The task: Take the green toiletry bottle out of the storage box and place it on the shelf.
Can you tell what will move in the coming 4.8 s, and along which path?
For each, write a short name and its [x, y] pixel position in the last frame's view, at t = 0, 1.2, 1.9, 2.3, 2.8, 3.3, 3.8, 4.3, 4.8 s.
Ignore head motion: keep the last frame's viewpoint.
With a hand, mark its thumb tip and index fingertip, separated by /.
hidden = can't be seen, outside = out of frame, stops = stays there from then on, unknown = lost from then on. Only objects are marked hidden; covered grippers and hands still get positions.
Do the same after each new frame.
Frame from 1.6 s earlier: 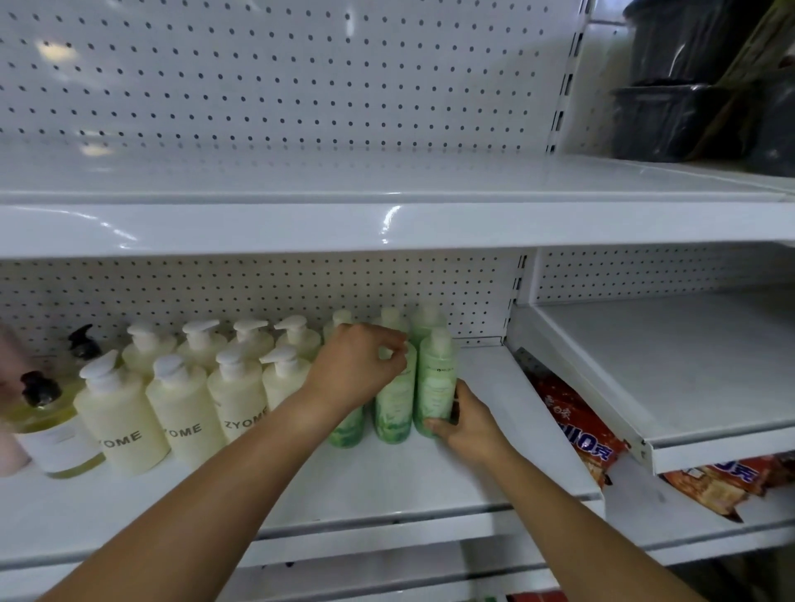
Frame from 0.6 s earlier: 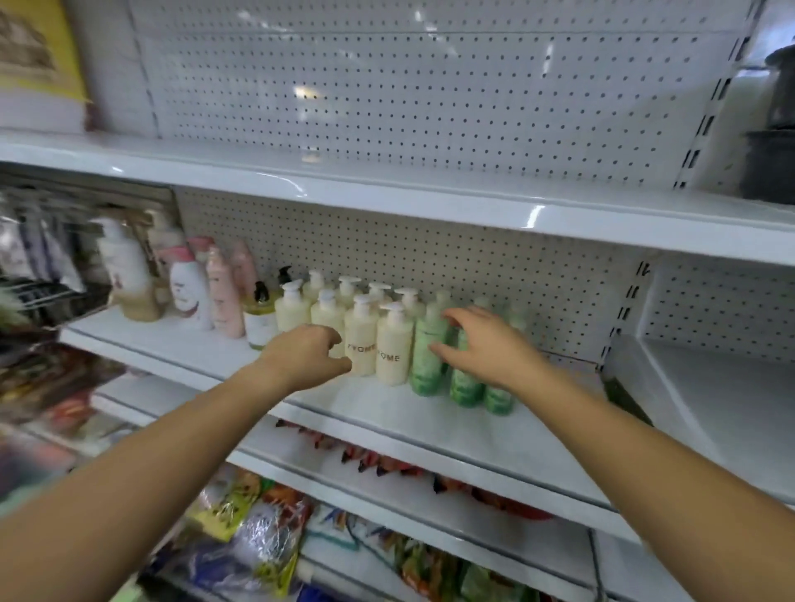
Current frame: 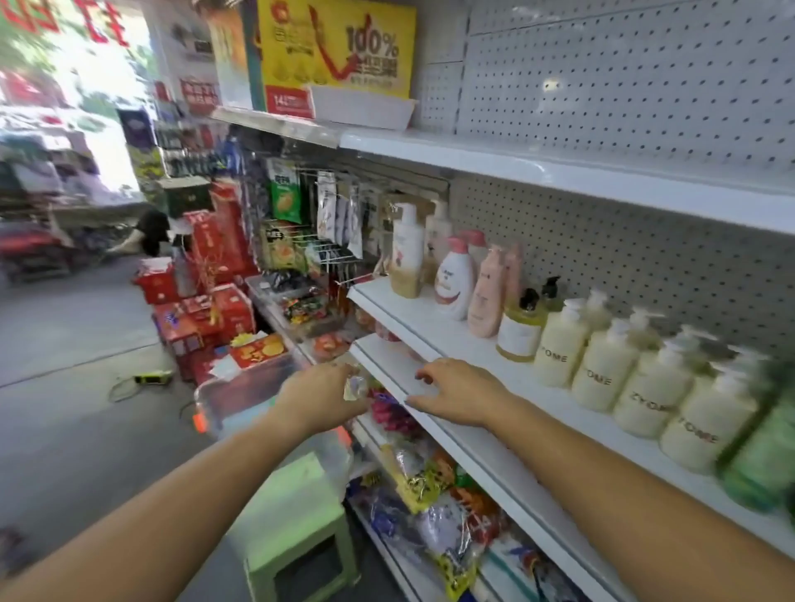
green toiletry bottle: hidden [279, 407] [279, 407] [279, 407] [279, 407] [280, 412] [264, 421] [242, 379] [237, 317]
green toiletry bottle: hidden [292, 399] [292, 399] [292, 399] [290, 398] [294, 407] [291, 408] [282, 380] [292, 315]
left hand: [366, 400]/[354, 371] [239, 334]/[226, 332] [242, 354]/[238, 351] [251, 393]/[255, 392] [265, 414]/[277, 409] [276, 412]/[282, 413] [262, 425]/[271, 414] [253, 375]/[245, 375] [246, 305]/[238, 303]
right hand: [403, 397]/[417, 373] [255, 323]/[260, 312] [256, 349]/[263, 346] [280, 383]/[281, 384] [295, 400]/[296, 397] [297, 409]/[303, 396] [289, 416]/[300, 402] [278, 372]/[287, 365] [285, 302]/[296, 286]

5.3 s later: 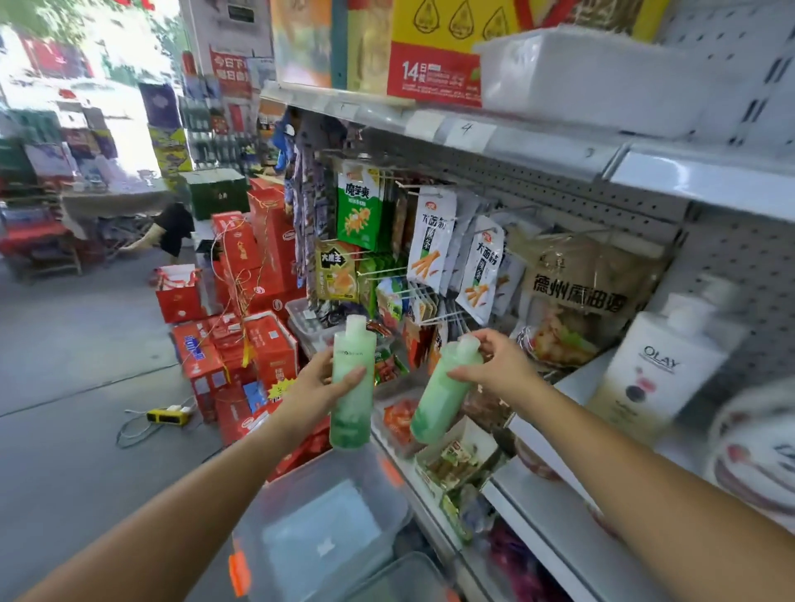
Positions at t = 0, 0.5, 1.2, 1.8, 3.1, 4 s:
green toiletry bottle: [353, 384] [481, 417] outside hidden hidden hidden
green toiletry bottle: [445, 390] [584, 458] hidden hidden hidden hidden
left hand: [365, 371]/[361, 352] [504, 408]/[497, 379] outside unknown
right hand: [447, 371]/[461, 344] [588, 420]/[621, 388] unknown

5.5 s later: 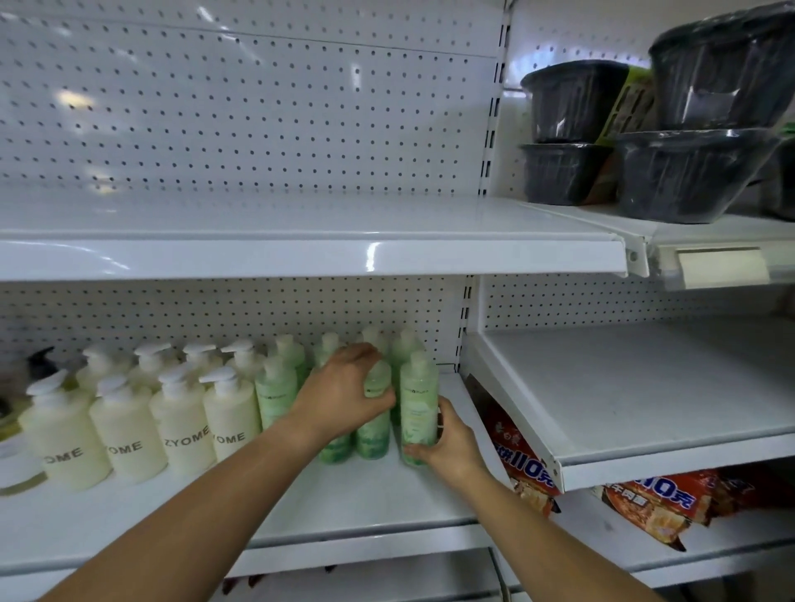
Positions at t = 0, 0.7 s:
left hand: [398, 388]/[384, 359] [381, 388]/[377, 347]
right hand: [403, 452]/[420, 403] [392, 450]/[407, 413]

